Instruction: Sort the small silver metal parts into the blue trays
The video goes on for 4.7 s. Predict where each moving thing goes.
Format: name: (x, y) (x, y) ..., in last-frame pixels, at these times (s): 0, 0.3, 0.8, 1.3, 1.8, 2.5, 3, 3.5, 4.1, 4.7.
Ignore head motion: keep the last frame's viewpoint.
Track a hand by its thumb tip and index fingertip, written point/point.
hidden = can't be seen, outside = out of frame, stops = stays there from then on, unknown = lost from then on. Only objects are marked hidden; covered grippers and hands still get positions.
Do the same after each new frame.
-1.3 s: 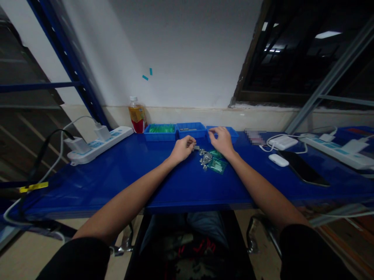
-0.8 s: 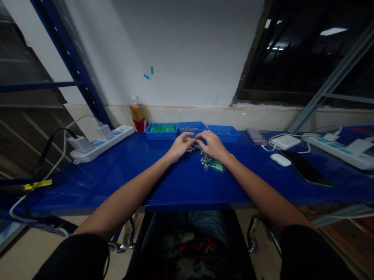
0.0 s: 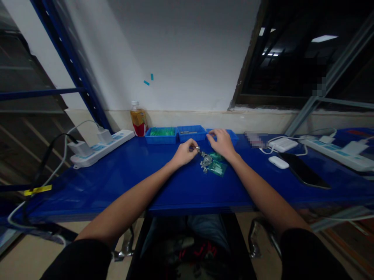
left hand: (198, 149)/(198, 148) (196, 141)/(196, 139) (197, 147)/(198, 143) (196, 141)/(196, 144) (204, 166)/(206, 165) (200, 160)/(205, 159) (197, 143)/(191, 137) (197, 144)/(197, 144) (197, 141)/(198, 149) (204, 175)/(207, 176)
right hand: (207, 136)/(208, 135) (196, 145)/(193, 142) (199, 145)/(198, 145) (198, 145)/(196, 142) (221, 134)/(222, 136) (210, 135)/(210, 136) (197, 146)/(195, 145) (198, 141)/(198, 145) (199, 144)/(198, 144) (221, 136)/(221, 137)

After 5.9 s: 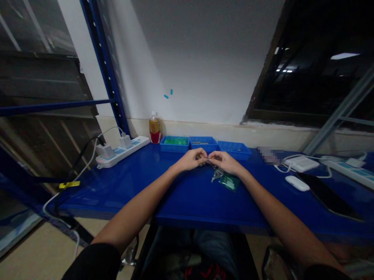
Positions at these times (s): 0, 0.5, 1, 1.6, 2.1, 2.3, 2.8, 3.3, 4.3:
small silver metal part: hidden hidden hidden hidden hidden hidden hidden (202, 167) (209, 158)
left hand: (209, 161)/(207, 160) (208, 160)/(207, 159) (209, 154)/(207, 161) (218, 186)/(213, 179) (211, 171)/(213, 164) (208, 156)/(208, 155) (205, 153)/(204, 156) (200, 168)/(204, 167) (207, 164)/(210, 159)
right hand: (208, 161)/(208, 162) (211, 160)/(208, 159) (210, 158)/(210, 159) (229, 150)/(229, 151) (230, 149)/(232, 148) (212, 153)/(212, 150) (212, 152)/(211, 153) (230, 148)/(232, 149) (207, 160)/(210, 156)

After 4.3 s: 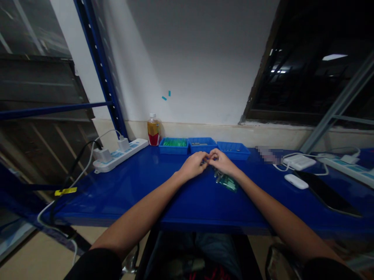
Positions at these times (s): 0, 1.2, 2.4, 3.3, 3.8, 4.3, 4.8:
left hand: (207, 164)/(210, 160) (215, 167)/(218, 165) (214, 155)/(211, 150) (213, 158)/(215, 161) (215, 163)/(213, 164) (210, 152)/(209, 160) (214, 158)/(214, 154)
right hand: (207, 161)/(210, 157) (234, 149)/(234, 150) (214, 149)/(215, 151) (218, 151)/(217, 152) (228, 148)/(229, 149) (212, 158)/(212, 156) (214, 152)/(216, 158)

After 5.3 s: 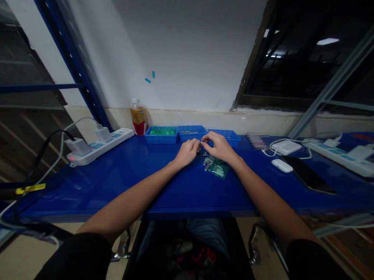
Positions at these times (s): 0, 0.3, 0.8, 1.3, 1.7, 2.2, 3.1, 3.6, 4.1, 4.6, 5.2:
left hand: (199, 142)/(202, 148) (202, 157)/(208, 154) (201, 150)/(205, 148) (203, 140)/(200, 145) (202, 154)/(209, 152) (201, 154)/(204, 154) (206, 158)/(209, 157) (200, 146)/(202, 145) (201, 140)/(200, 146) (205, 160)/(205, 160) (200, 148)/(198, 143)
right hand: (203, 143)/(202, 143) (215, 139)/(216, 140) (220, 135)/(222, 136) (203, 146)/(202, 144) (219, 133)/(220, 137) (219, 136)/(220, 138) (222, 135)/(225, 137) (200, 147)/(199, 143) (202, 145)/(201, 145) (223, 137)/(223, 138) (202, 149)/(200, 147)

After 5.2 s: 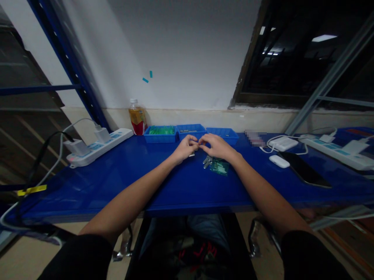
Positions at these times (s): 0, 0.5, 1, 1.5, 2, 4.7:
small green plastic bag: (217, 155) (217, 155) (217, 155) (217, 155) hidden (214, 137)
left hand: (199, 146)/(197, 141) (211, 164)/(210, 158) (207, 162)/(206, 161) (201, 153)/(204, 153) (198, 140)/(196, 140) (195, 124)/(195, 135)
right hand: (201, 147)/(199, 146) (213, 135)/(215, 137) (214, 133)/(217, 133) (204, 138)/(203, 139) (201, 144)/(200, 144) (211, 140)/(217, 140)

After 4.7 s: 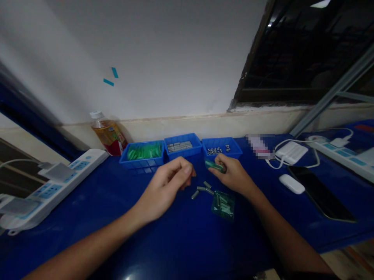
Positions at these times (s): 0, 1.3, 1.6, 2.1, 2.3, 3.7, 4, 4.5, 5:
green plastic zip bag: (223, 206) (215, 205) (222, 201) (141, 148) (115, 144) hidden hidden hidden hidden
left hand: (187, 169)/(188, 179) (130, 154)/(132, 149) (153, 148)/(149, 151) (141, 148)/(136, 146) (119, 143)/(112, 141) (134, 139)/(131, 132) (145, 141)/(145, 139) (145, 145)/(144, 142) (152, 147)/(151, 149)
right hand: (211, 169)/(218, 171) (210, 198)/(203, 186) (217, 198)/(210, 186) (184, 197)/(178, 193) (188, 188)/(183, 183) (187, 190)/(186, 187) (188, 191)/(187, 188) (188, 192)/(185, 188) (188, 192)/(184, 187)

